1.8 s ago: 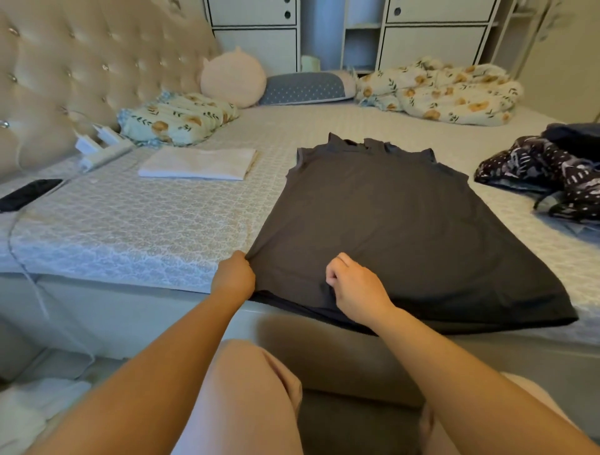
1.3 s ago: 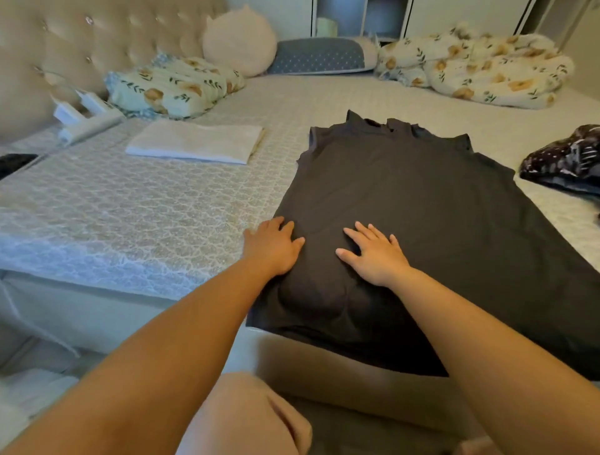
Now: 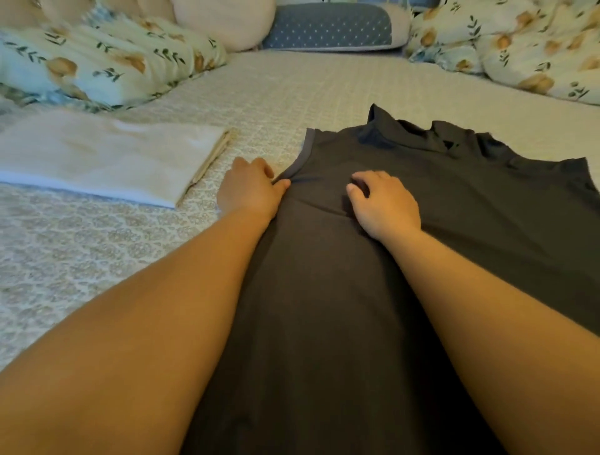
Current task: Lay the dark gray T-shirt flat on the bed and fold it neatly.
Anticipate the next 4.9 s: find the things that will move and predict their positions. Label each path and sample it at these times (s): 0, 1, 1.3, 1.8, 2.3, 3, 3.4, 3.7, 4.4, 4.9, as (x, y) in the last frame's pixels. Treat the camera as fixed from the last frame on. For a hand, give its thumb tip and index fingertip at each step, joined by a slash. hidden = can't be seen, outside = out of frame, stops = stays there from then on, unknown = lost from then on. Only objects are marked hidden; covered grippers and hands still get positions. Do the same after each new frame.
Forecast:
dark gray sleeveless hooded T-shirt: (422, 291) hidden hidden hidden hidden (521, 352) (457, 273) (456, 272) (455, 279) (457, 284)
left hand: (289, 177)/(268, 173) outside outside outside unknown
right hand: (346, 181)/(352, 169) outside outside unknown

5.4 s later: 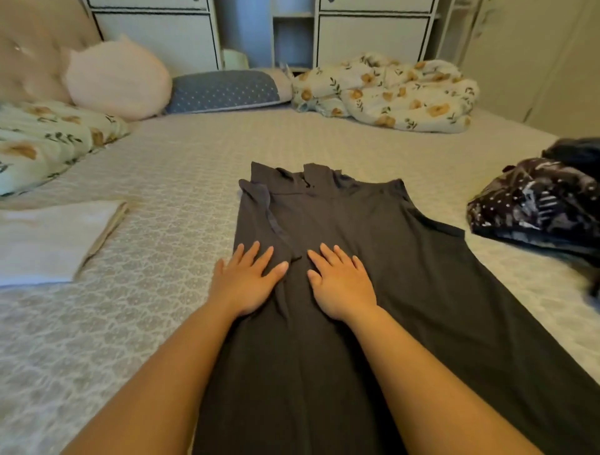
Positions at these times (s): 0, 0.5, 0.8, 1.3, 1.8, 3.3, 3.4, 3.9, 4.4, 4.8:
dark gray sleeveless hooded T-shirt: (352, 333) (352, 333) (352, 333) (381, 350) (343, 324) (338, 300) (337, 299) (336, 307) (332, 301) (329, 315)
left hand: (284, 267)/(270, 246) (423, 442)/(389, 365) outside outside (479, 394)/(442, 360) (346, 187)/(349, 192) (352, 202)/(343, 192) (384, 226)/(374, 245) (374, 247)/(350, 262) (486, 408)/(482, 436)
right hand: (309, 269)/(310, 248) (445, 423)/(445, 362) outside outside outside (368, 185)/(359, 192) (365, 202)/(352, 198) (398, 225)/(387, 210) (394, 287)/(388, 267) (482, 381)/(453, 345)

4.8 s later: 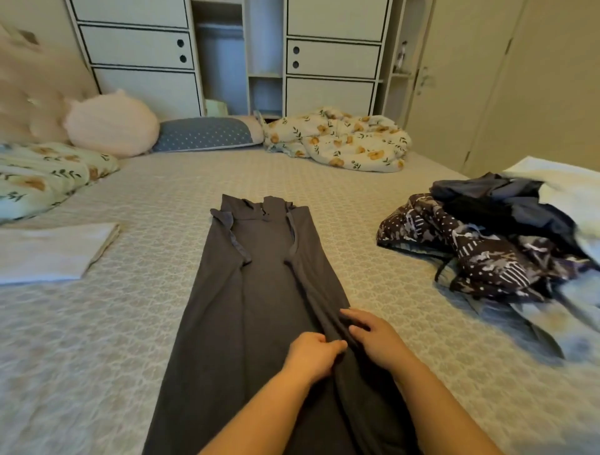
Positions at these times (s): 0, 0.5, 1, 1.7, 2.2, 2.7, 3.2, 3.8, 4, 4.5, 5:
dark gray sleeveless hooded T-shirt: (272, 305) (270, 339) (269, 355) (266, 351) (263, 352) (268, 356) (254, 355) (261, 311) (263, 311) (262, 305) (265, 305)
left hand: (345, 338)/(338, 352) (330, 395)/(314, 392) outside/(304, 432) outside outside outside (159, 438)/(176, 450) (191, 367)/(167, 356) (189, 359)/(178, 361) (166, 350)/(168, 334) (177, 343)/(175, 309)
right hand: (350, 328)/(338, 310) (365, 431)/(374, 380) outside outside outside outside (356, 426)/(355, 435) (336, 351)/(355, 364) (336, 351)/(341, 359) (337, 334)/(344, 350) (348, 318)/(345, 327)

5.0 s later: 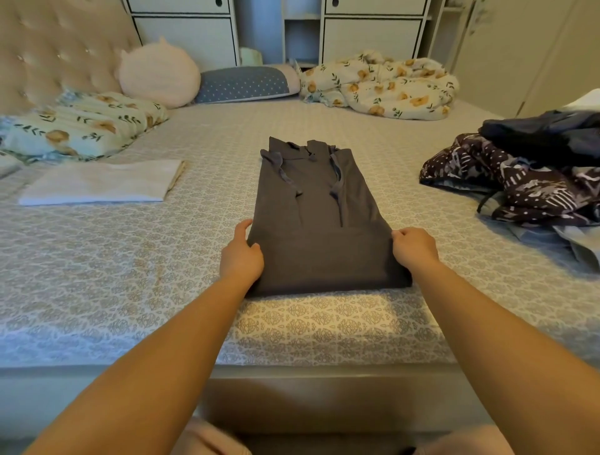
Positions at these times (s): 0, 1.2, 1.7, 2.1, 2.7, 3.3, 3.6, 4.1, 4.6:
dark gray sleeveless hooded T-shirt: (319, 221) (318, 221) (317, 214) (331, 246) (321, 231) stops
left hand: (253, 242)/(249, 217) (296, 296)/(284, 255) (249, 263)/(272, 247) (249, 283)/(262, 285) (252, 253)/(251, 258) (256, 253)/(245, 277) (259, 237)/(252, 240) (282, 238)/(273, 218) (298, 287)/(267, 252)
right hand: (394, 230)/(390, 240) (351, 260)/(372, 236) (404, 267)/(375, 249) (426, 286)/(415, 286) (381, 250)/(391, 265) (406, 244)/(407, 263) (394, 233)/(395, 251) (368, 227)/(374, 215) (374, 281)/(375, 250)

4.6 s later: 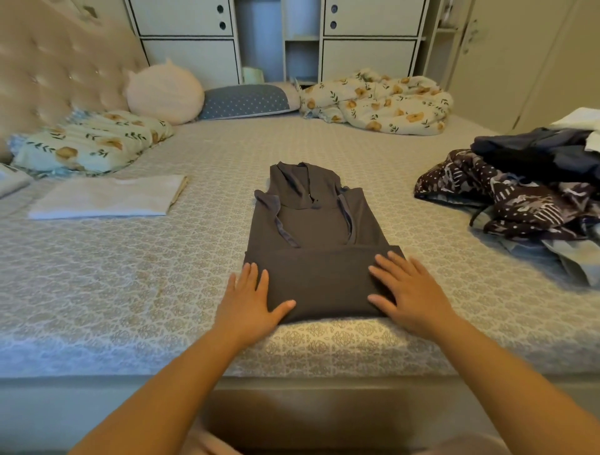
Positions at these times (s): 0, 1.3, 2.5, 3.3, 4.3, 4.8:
dark gray sleeveless hooded T-shirt: (317, 246) (323, 250) (318, 258) (314, 252) (317, 257) (321, 266)
left hand: (293, 298)/(264, 264) (258, 250)/(253, 258) (288, 227)/(271, 207) (282, 176)/(287, 173) (306, 209)/(280, 183) (301, 264)/(311, 255)
right hand: (367, 293)/(369, 262) (373, 249)/(391, 257) (340, 225)/(358, 215) (330, 184)/(322, 179) (320, 215)/(332, 206) (362, 248)/(352, 244)

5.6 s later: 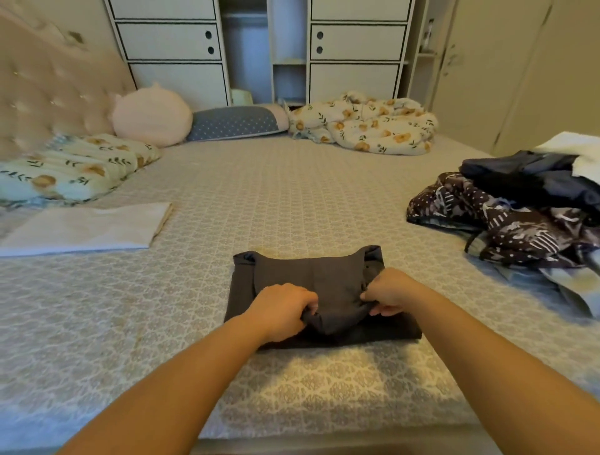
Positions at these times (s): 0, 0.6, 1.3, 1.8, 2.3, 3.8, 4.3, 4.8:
dark gray sleeveless hooded T-shirt: (319, 298) (313, 297) (318, 297) (226, 261) (119, 221) (104, 228) (104, 228) hidden
left hand: (302, 310)/(310, 309) (317, 275)/(311, 266) (264, 296)/(230, 296) (150, 247)/(142, 244) (24, 205)/(12, 202) (98, 240)/(89, 225) (318, 287)/(317, 265) (493, 272)/(494, 238)
right hand: (360, 293)/(367, 294) (336, 261)/(333, 246) (364, 290)/(391, 294) (252, 248)/(259, 247) (126, 202)/(140, 202) (142, 240)/(148, 224) (341, 271)/(338, 262) (519, 272)/(527, 247)

